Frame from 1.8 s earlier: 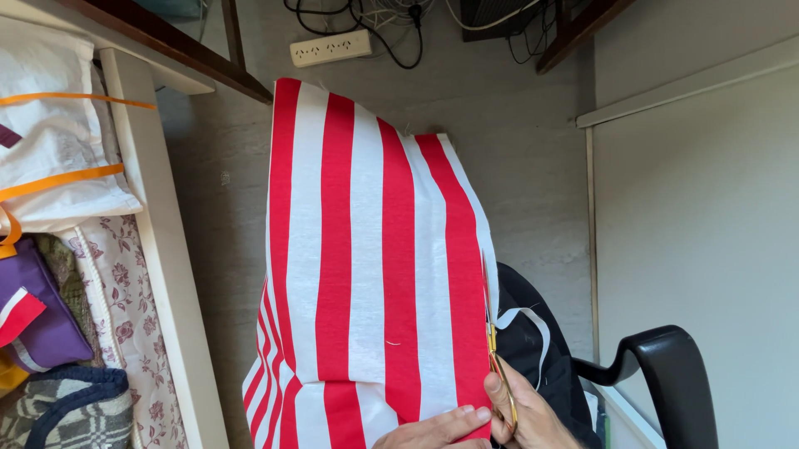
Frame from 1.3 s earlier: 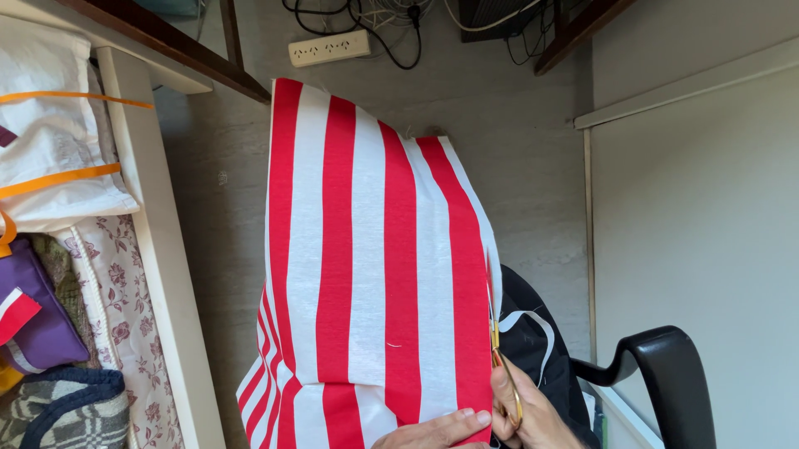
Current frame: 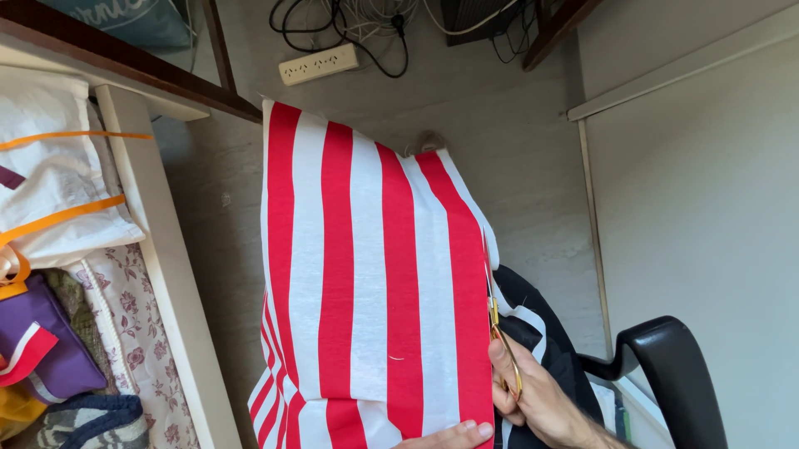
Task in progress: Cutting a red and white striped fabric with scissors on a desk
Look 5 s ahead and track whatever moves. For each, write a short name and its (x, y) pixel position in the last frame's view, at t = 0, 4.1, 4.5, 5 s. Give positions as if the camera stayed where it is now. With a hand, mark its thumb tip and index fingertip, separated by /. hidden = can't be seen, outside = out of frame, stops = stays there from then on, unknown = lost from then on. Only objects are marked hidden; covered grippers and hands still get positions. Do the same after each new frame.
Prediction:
red and white striped fabric: (372, 293) (266, 247) (289, 203) (283, 198)
gold-handled scissors: (493, 312) hidden (474, 188) (469, 184)
left hand: outside/(482, 435) outside outside outside

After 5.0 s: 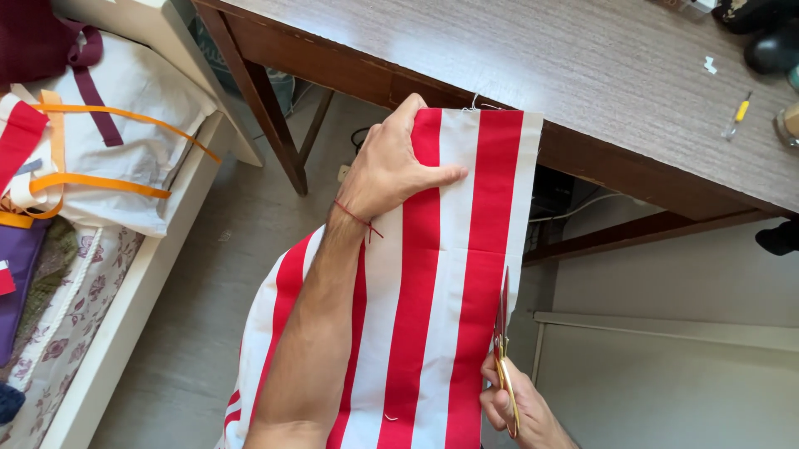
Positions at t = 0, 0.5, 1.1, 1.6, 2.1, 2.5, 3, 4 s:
gold-handled scissors: (501, 345) (495, 336) (493, 337) (495, 325) (497, 324) (500, 318) (498, 318) (502, 307)
right hand: (502, 396)/(494, 391) (486, 383)/(477, 376) (485, 381)/(482, 384) (484, 370)/(479, 369) (488, 370)/(480, 371) (490, 362)/(480, 360) (483, 360)/(483, 365) (484, 349)/(482, 350)

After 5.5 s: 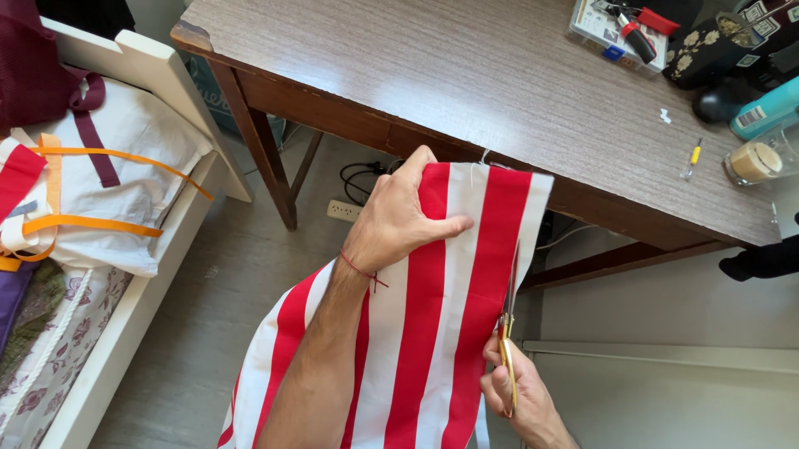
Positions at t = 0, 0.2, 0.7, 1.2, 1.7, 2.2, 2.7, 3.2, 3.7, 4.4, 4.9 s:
red and white striped fabric: (402, 327) (402, 328) (402, 328) (406, 329) (407, 329) (409, 332) (410, 332) (411, 335) (412, 335) (411, 335) (407, 370)
gold-handled scissors: (506, 323) (510, 320) (510, 318) (517, 310) (518, 310) (526, 305) (528, 303) (536, 296) (538, 296) (545, 293) (537, 326)
left hand: (470, 220)/(427, 191) (474, 223)/(433, 195) (473, 223)/(432, 195) (481, 231)/(440, 202) (481, 232)/(441, 202) (486, 240)/(448, 206) (486, 242)/(449, 207) (491, 249)/(459, 213) (494, 259)/(460, 218) (495, 261)/(461, 221) (540, 280)/(530, 224)
right hand: (498, 366)/(486, 368) (506, 365)/(499, 368) (492, 360)/(493, 365) (510, 357)/(505, 360) (500, 355)/(501, 357) (517, 350)/(513, 352) (516, 351)/(510, 350) (527, 344)/(515, 342) (531, 348)/(517, 343) (530, 340)/(507, 323) (524, 383)/(517, 366)

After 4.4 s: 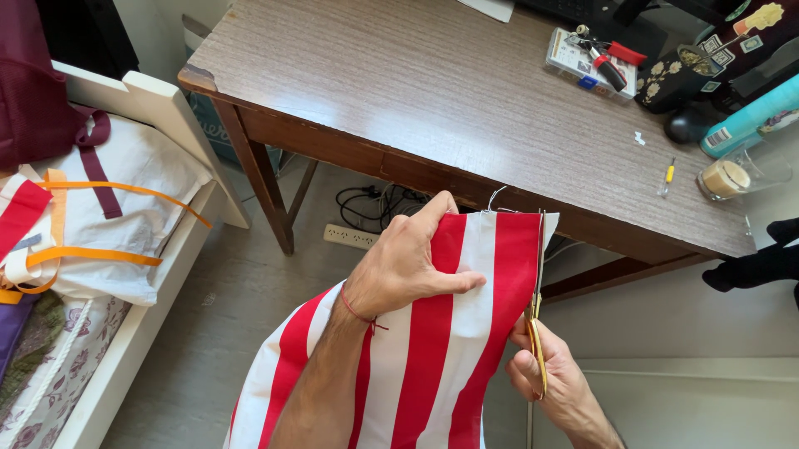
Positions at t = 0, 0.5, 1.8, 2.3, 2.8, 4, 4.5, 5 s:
red and white striped fabric: (406, 349) (402, 379) (407, 394) (408, 396) (406, 401) outside outside (338, 441)
gold-handled scissors: (534, 307) (528, 339) (520, 357) (566, 379) (613, 402) outside outside outside
thin white fabric strip: hidden hidden hidden hidden (555, 323) (352, 374) (327, 387) (89, 234)
left hand: (482, 276)/(450, 239) (520, 290)/(509, 240) (522, 294)/(512, 306) (520, 295)/(513, 306) (528, 298)/(520, 307) (213, 375)/(202, 370) (155, 388)/(156, 392) outside
right hand: (522, 353)/(500, 338) (518, 395)/(512, 380) (506, 429)/(475, 389) unknown

